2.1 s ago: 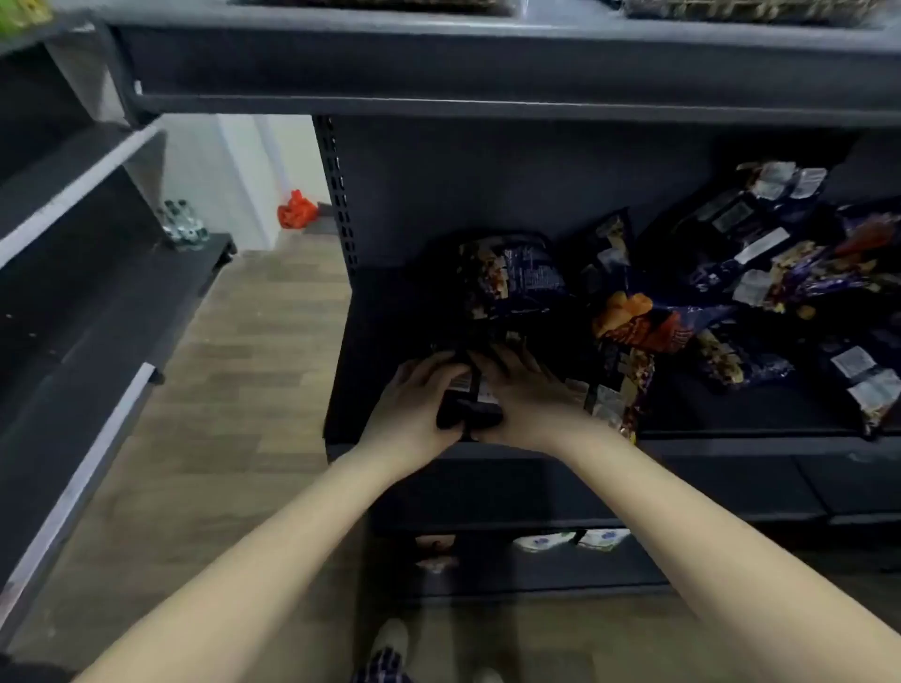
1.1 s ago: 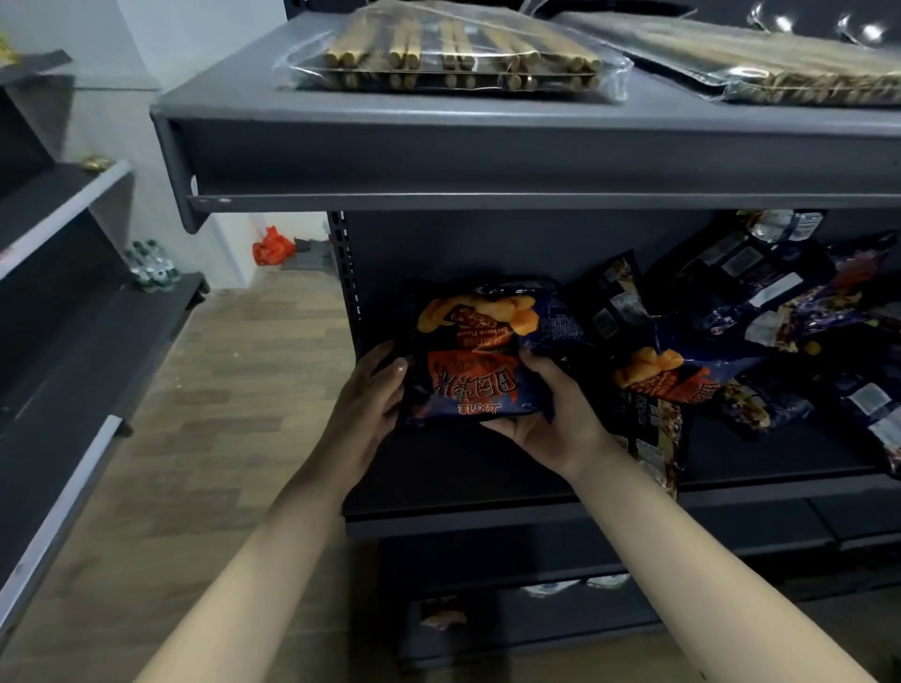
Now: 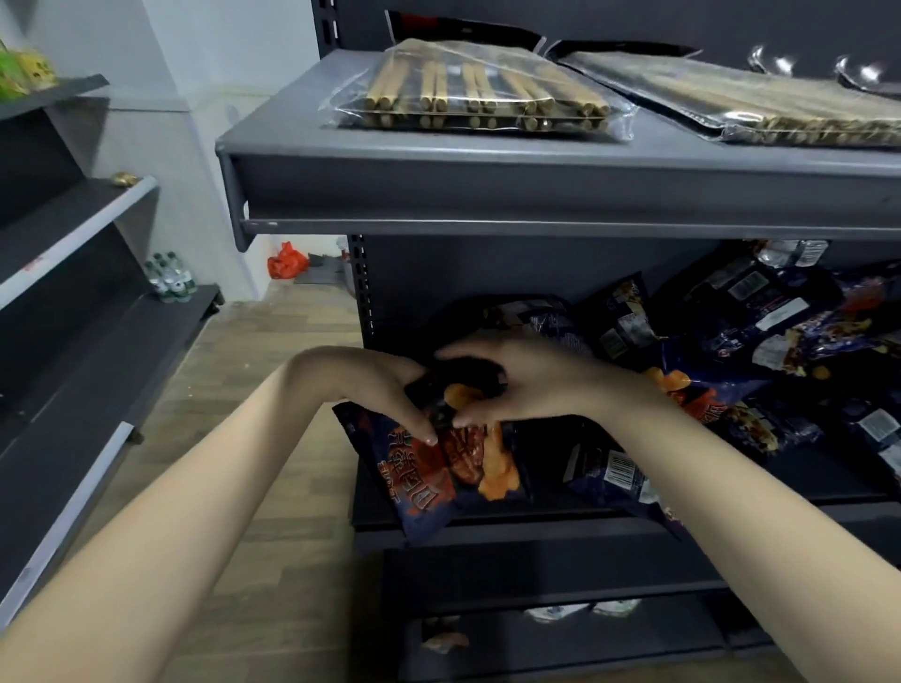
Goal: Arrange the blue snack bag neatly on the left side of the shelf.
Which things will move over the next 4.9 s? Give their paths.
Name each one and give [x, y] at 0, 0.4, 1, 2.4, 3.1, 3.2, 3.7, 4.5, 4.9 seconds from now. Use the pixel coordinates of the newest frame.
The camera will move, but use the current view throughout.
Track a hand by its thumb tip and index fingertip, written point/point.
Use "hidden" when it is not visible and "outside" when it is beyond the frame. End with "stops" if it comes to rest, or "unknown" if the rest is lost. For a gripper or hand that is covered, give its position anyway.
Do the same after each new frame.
blue snack bag: [443, 462] [426, 465] [436, 351] [418, 332] [421, 317] [422, 317] stops
blue snack bag: [700, 390] [700, 390] [700, 390] [700, 390] [700, 390] [700, 390] [700, 390] [694, 388] [698, 364]
left hand: [438, 446]/[449, 423] [431, 381]/[432, 374] [442, 379]/[419, 343] [409, 375]/[371, 307] [408, 364]/[374, 300] [408, 368]/[375, 303] [497, 353]/[482, 287] [677, 388]/[668, 336] [695, 335]/[672, 297]
right hand: [453, 417]/[431, 349] [444, 438]/[448, 410] [470, 370]/[472, 366] [438, 423]/[444, 383] [442, 441]/[442, 403] [441, 441]/[443, 402] [515, 405]/[509, 368] [721, 483]/[728, 424] [769, 449]/[805, 398]

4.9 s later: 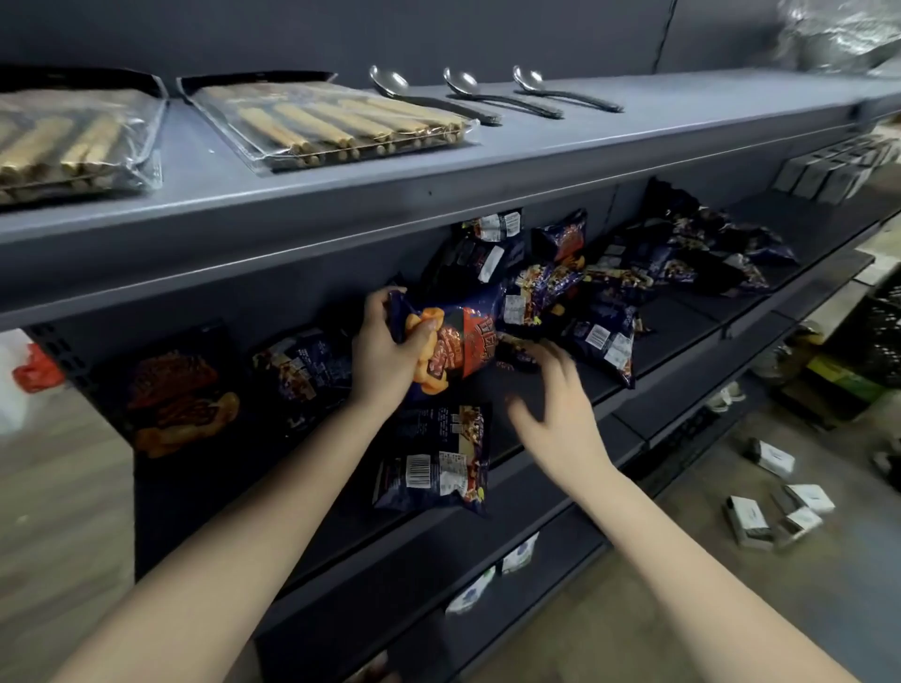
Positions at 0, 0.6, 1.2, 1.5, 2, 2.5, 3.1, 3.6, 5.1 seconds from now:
blue snack bag: [450, 342] [389, 355] [337, 366] [286, 392] [173, 501] [201, 506] [198, 442] [198, 419] [185, 395]
blue snack bag: [435, 459] [435, 459] [435, 459] [435, 459] [435, 459] [435, 459] [435, 459] [435, 459] [458, 475]
left hand: [433, 321]/[405, 292] [349, 319]/[322, 285] [264, 369]/[256, 356] [211, 434]/[190, 409] [177, 542]/[12, 483] [203, 565]/[105, 501] [186, 497]/[125, 432] [185, 469]/[134, 405] [469, 521]/[495, 431]
right hand: [511, 395]/[522, 343] [429, 392]/[443, 349] [370, 378]/[411, 336] [297, 426]/[316, 381] [195, 505]/[236, 398] [226, 548]/[259, 426] [233, 528]/[234, 483] [240, 530]/[237, 482] [518, 465]/[510, 437]

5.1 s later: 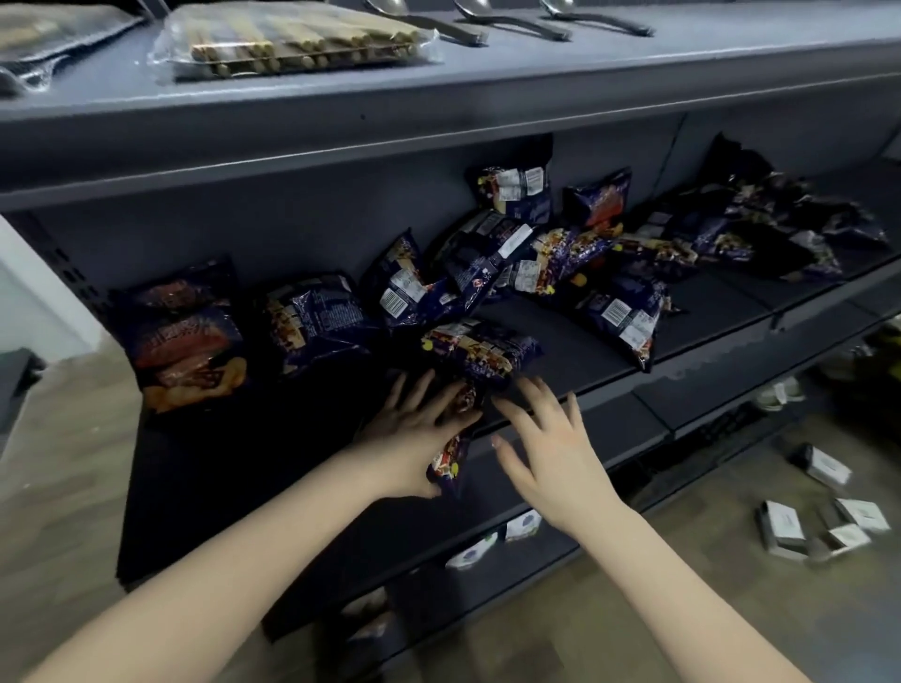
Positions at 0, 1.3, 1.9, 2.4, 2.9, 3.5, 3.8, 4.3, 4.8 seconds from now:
blue snack bag: [439, 439] [229, 501] [195, 403] [182, 379] [183, 366] stops
blue snack bag: [481, 348] [481, 348] [481, 348] [481, 348] [481, 348] [481, 348] [492, 371] [497, 372] [480, 349]
left hand: [444, 486]/[482, 400] [170, 492]/[134, 461] [194, 513]/[189, 441] [197, 498]/[209, 447] [247, 449]/[236, 378] [483, 386]/[470, 324] [501, 398]/[483, 337] [475, 401]/[481, 340] [463, 301]/[463, 276]
right hand: [495, 437]/[496, 408] [257, 496]/[259, 435] [214, 407]/[228, 344] [230, 386]/[256, 313] [284, 352]/[276, 325] [486, 334]/[485, 296] [493, 379]/[485, 333] [499, 397]/[492, 326] [491, 347]/[490, 318]

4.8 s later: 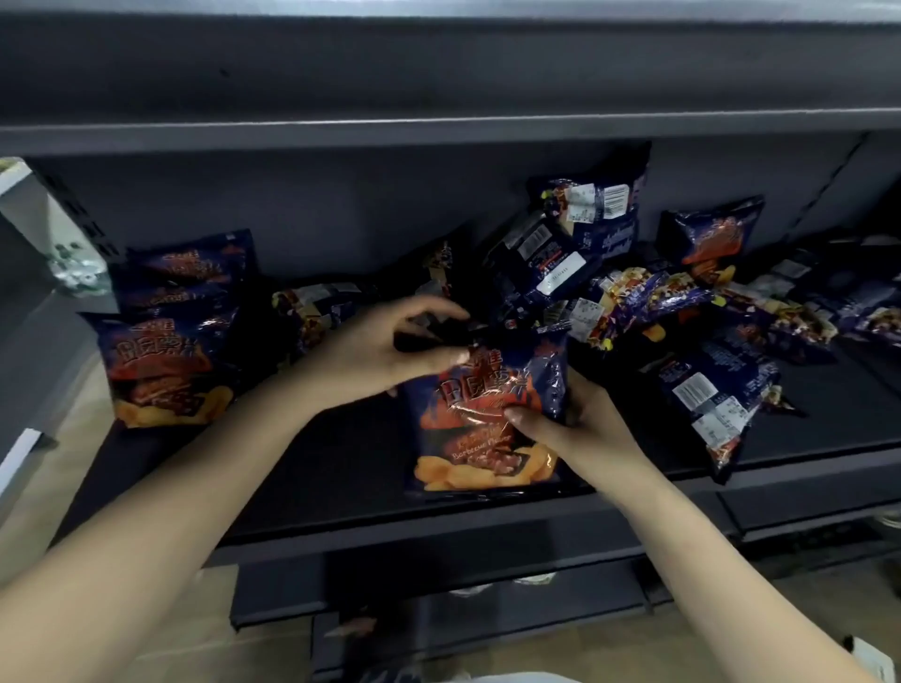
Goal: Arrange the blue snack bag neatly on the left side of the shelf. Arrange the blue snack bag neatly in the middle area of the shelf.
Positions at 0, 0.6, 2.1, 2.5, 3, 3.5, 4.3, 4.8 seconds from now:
blue snack bag: [483, 413] [263, 418] [138, 424] [132, 426] [135, 408] stops
blue snack bag: [321, 313] [321, 313] [321, 313] [321, 313] [352, 312] [409, 280] [426, 278] [389, 300]
blue snack bag: hidden hidden hidden hidden hidden [308, 313] [339, 327] [355, 378]
left hand: [466, 353]/[478, 316] [232, 482]/[222, 415] [141, 472]/[119, 404] [149, 477]/[113, 403] [100, 405]/[35, 300] [355, 374]/[333, 308] [390, 374]/[377, 311] [371, 403]/[374, 338]
right hand: [498, 413]/[506, 375] [307, 414]/[327, 336] [207, 515]/[225, 450] [197, 499]/[232, 425] [270, 371]/[285, 315] [338, 313]/[348, 261] [396, 333]/[418, 356] [373, 347]/[374, 356]

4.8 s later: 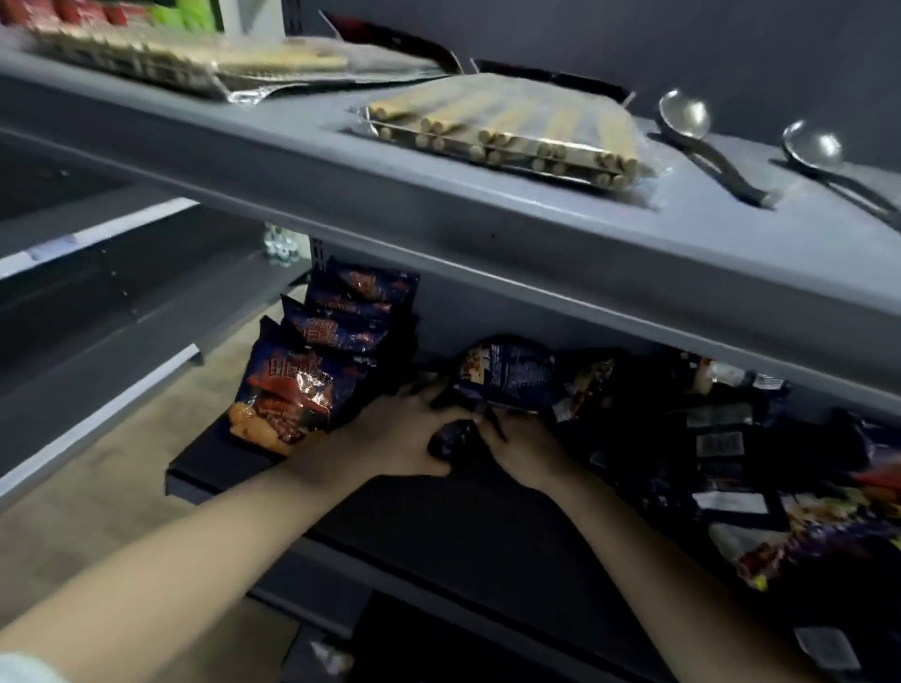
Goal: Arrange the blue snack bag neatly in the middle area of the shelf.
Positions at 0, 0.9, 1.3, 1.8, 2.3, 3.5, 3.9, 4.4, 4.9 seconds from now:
blue snack bag: [507, 377] [432, 410] [503, 374] [461, 408] [491, 395] [456, 323] [450, 344] [418, 327] [418, 327]
blue snack bag: [448, 434] hidden hidden hidden hidden [452, 463] [435, 484] stops
left hand: [452, 463]/[479, 406] [442, 318]/[446, 350] [439, 355]/[430, 321] [472, 420]/[483, 383] [456, 332]/[452, 294] [405, 496]/[444, 455] [385, 524]/[428, 478] [391, 515]/[436, 478] [393, 518]/[440, 479]
right hand: [475, 413]/[472, 420] [477, 422]/[505, 371] [544, 402]/[565, 404] [563, 400]/[604, 377] [510, 406]/[552, 378] [474, 337]/[510, 322] [463, 362]/[506, 354] [469, 367]/[509, 335] [393, 549]/[442, 461]

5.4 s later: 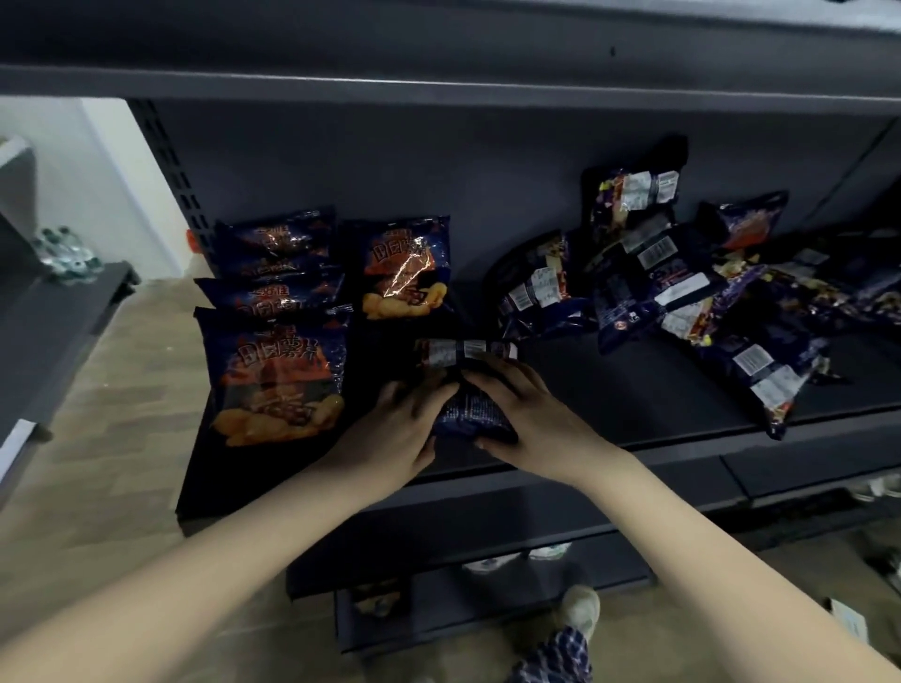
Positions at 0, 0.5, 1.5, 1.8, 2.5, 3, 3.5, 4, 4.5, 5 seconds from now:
blue snack bag: [469, 390] [466, 374] [468, 309] [422, 306] [407, 296] stops
blue snack bag: [656, 273] [656, 273] [656, 273] [656, 273] [656, 273] [656, 273] [656, 273] [656, 273] [672, 266] [707, 252]
left hand: [438, 435]/[459, 373] [459, 404]/[442, 354] [438, 412]/[399, 348] [453, 445]/[453, 396] [450, 470]/[450, 458] [450, 437]/[456, 398] [460, 396]/[463, 367] [651, 334]/[638, 266] [640, 337]/[662, 256] [688, 325]/[684, 236]
right hand: [475, 440]/[465, 365] [485, 422]/[483, 356] [486, 332]/[490, 302] [443, 323]/[449, 292] [442, 329]/[454, 280] [443, 332]/[454, 286] [499, 339]/[486, 287] [732, 340]/[710, 302] [667, 357]/[680, 279] [677, 359]/[697, 266]

